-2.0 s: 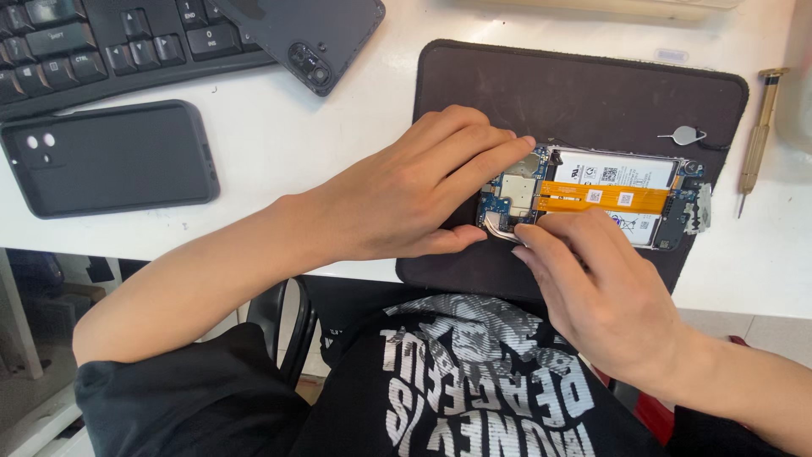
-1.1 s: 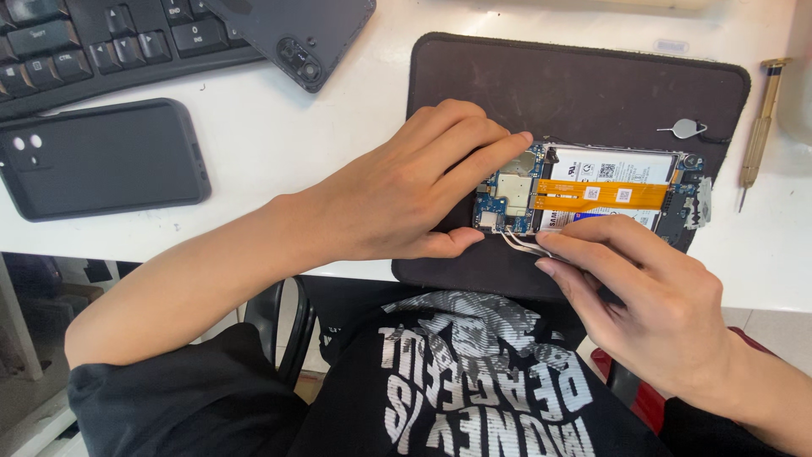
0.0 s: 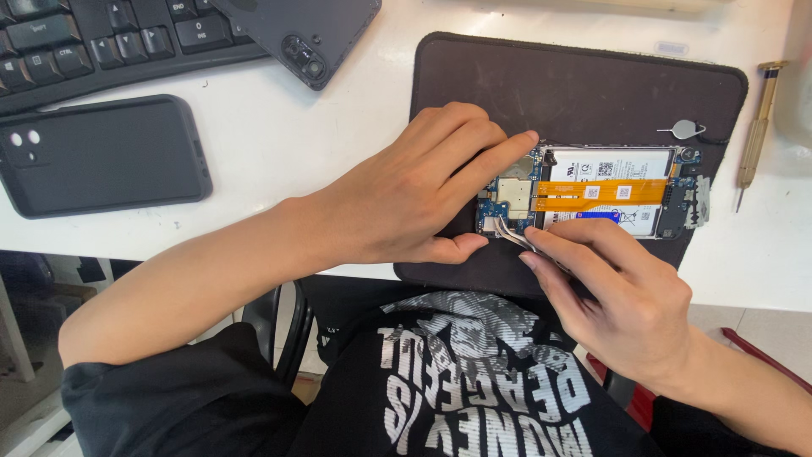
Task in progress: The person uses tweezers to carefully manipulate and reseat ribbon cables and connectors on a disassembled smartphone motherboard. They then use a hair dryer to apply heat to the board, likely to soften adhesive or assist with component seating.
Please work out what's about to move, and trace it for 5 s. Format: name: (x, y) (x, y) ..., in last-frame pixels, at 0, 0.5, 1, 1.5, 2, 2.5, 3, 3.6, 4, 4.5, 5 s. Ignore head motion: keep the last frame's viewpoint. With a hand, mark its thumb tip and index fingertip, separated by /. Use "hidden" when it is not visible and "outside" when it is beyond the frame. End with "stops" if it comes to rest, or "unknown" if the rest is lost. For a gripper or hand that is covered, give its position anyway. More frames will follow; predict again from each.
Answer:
curved metal tweezers: (525, 244) (519, 235) (522, 243) (513, 240) (513, 236) (524, 240) (515, 236) (527, 238) (520, 243) (516, 264) (614, 237)
right hand: (528, 260)/(536, 233) (526, 258)/(532, 233) (525, 260)/(533, 237) (523, 259)/(527, 236) (521, 251)/(527, 230) (522, 256)/(532, 228) (517, 253)/(526, 229) (524, 252)/(534, 227) (524, 261)/(530, 233) (524, 283)/(525, 254) (616, 254)/(623, 223)

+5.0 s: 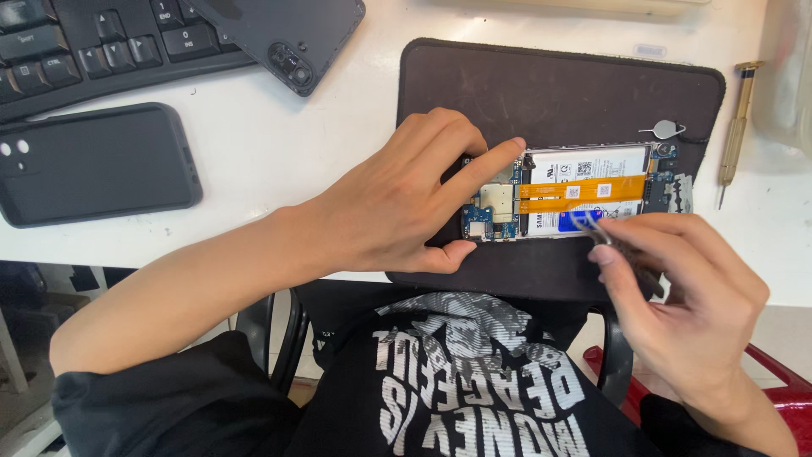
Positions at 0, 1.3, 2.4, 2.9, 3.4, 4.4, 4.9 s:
disassembled smartphone with exposed board and battery: (568, 192) (519, 154) stops
curved metal tweezers: (601, 236) (559, 272) (569, 265) (561, 275) (559, 272) (553, 265) (554, 264)
left hand: (464, 249)/(516, 144) (438, 257)/(580, 157) (442, 264)/(581, 156) (439, 265)/(580, 160) (437, 264)/(579, 159) (442, 261)/(580, 154) (442, 259)/(578, 154)
right hand: (604, 253)/(610, 223) (568, 289)/(572, 264) (571, 276)/(584, 261) (566, 286)/(575, 270) (565, 284)/(575, 267) (556, 275)/(566, 256) (557, 278)/(569, 259)

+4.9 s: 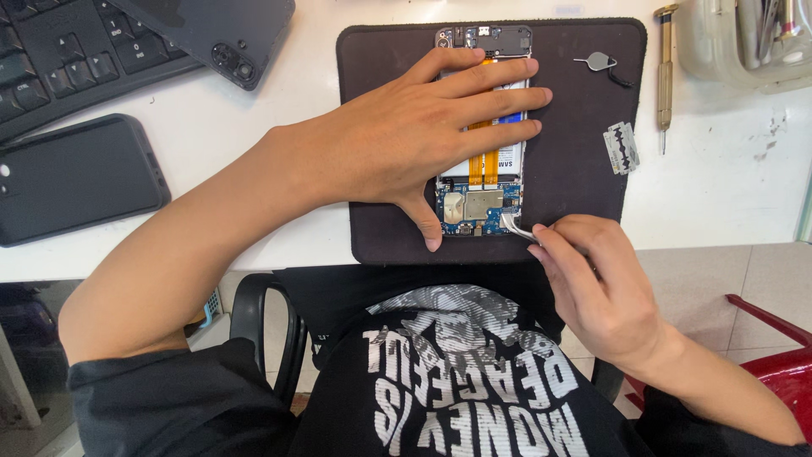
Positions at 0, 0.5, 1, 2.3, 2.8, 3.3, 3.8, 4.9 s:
disassembled smartphone with exposed board and battery: (482, 132) (480, 134) (475, 144) (462, 193) stops
curved metal tweezers: (529, 235) (568, 230) (562, 217) (542, 189) (538, 186) (536, 180) stops
left hand: (422, 244)/(534, 124) (417, 251)/(535, 125) (420, 266)/(523, 129) (437, 254)/(479, 151) (439, 250)/(482, 149) (439, 251)/(479, 150) (441, 250)/(485, 149) (444, 246)/(479, 214)
right hand: (535, 249)/(540, 227) (573, 244)/(572, 210) (582, 226)/(574, 200) (576, 209)/(559, 179) (583, 208)/(559, 172) (593, 201)/(558, 170) (582, 189)/(548, 160) (574, 185)/(549, 157)

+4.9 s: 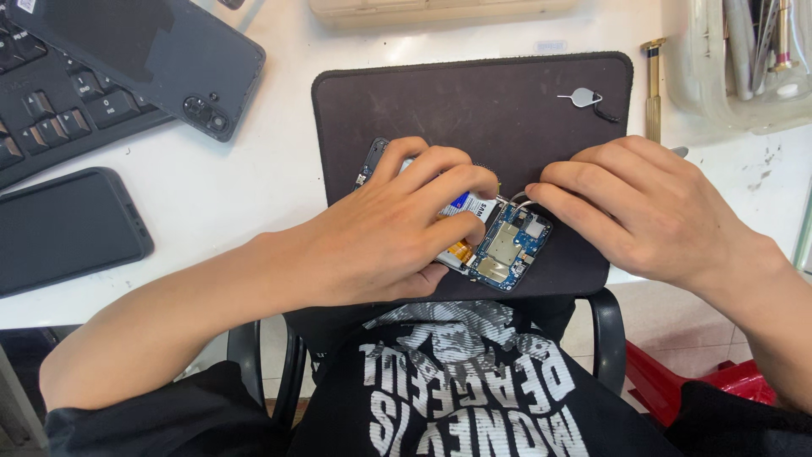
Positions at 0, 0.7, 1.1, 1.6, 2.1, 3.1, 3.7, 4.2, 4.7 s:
right hand: (567, 208)/(540, 181) (573, 214)/(537, 190) (567, 219)/(533, 192) (568, 222)/(530, 198) (567, 215)/(529, 198) (579, 211)/(536, 192) stops

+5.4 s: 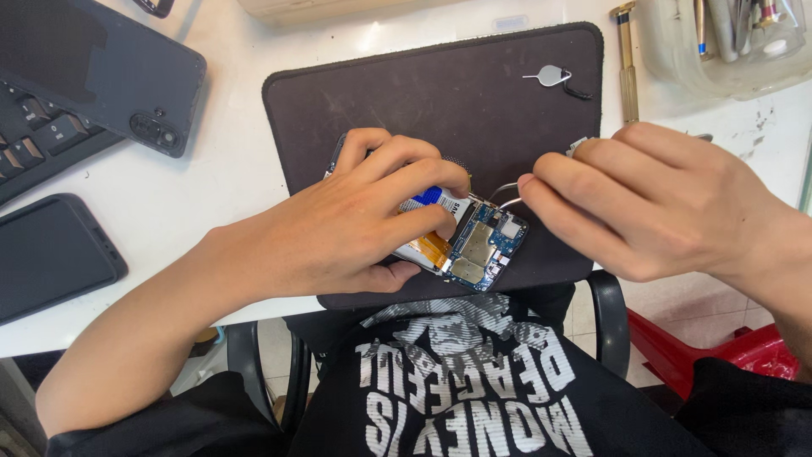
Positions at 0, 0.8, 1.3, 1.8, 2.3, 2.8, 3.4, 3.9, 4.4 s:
disassembled smartphone with exposed board and battery: (429, 211) (430, 212) (429, 211) (428, 210) (429, 208) (430, 208) (429, 206) (434, 206) (422, 188)
curved metal tweezers: (516, 193) (546, 238) (540, 234) (535, 235) (536, 233) (533, 233) (535, 231) (573, 225) (576, 190)
left hand: (411, 278)/(439, 239) (411, 275)/(436, 242) (411, 272)/(439, 238) (409, 273)/(436, 241) (409, 274)/(436, 238) (411, 274)/(440, 236) (409, 272)/(440, 235) (409, 273)/(435, 233) (434, 245)/(417, 179)
right hand: (561, 186)/(534, 170) (573, 257)/(549, 226) (553, 256)/(538, 218) (546, 248)/(545, 221) (551, 249)/(544, 219) (544, 250)/(546, 221) (550, 247)/(547, 222) (575, 234)/(570, 206) (586, 199)/(578, 170)

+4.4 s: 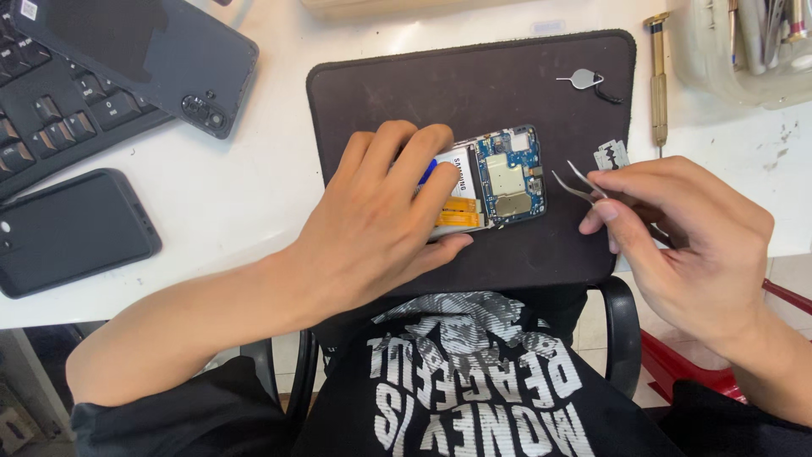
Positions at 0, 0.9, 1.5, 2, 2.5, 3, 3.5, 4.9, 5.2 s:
disassembled smartphone with exposed board and battery: (444, 187) (441, 188) (443, 191) (447, 189) (448, 190) (446, 189) (447, 193) (439, 234) (439, 233)
curved metal tweezers: (596, 196) (560, 236) (564, 229) (546, 238) (545, 236) (527, 237) (519, 239) (504, 218) (505, 217)
left hand: (452, 243)/(441, 177) (464, 250)/(477, 228) (448, 257)/(484, 220) (456, 243)/(467, 144) (463, 242)/(473, 148) (463, 240)/(473, 148) (463, 243)/(476, 152) (434, 176)/(490, 134) (421, 191)/(492, 147)
right hand: (605, 205)/(599, 176) (566, 249)/(552, 218) (569, 236)/(558, 210) (555, 252)/(543, 220) (557, 249)/(539, 220) (538, 260)/(533, 223) (530, 266)/(529, 230) (521, 243)/(515, 207) (514, 240)/(516, 206)

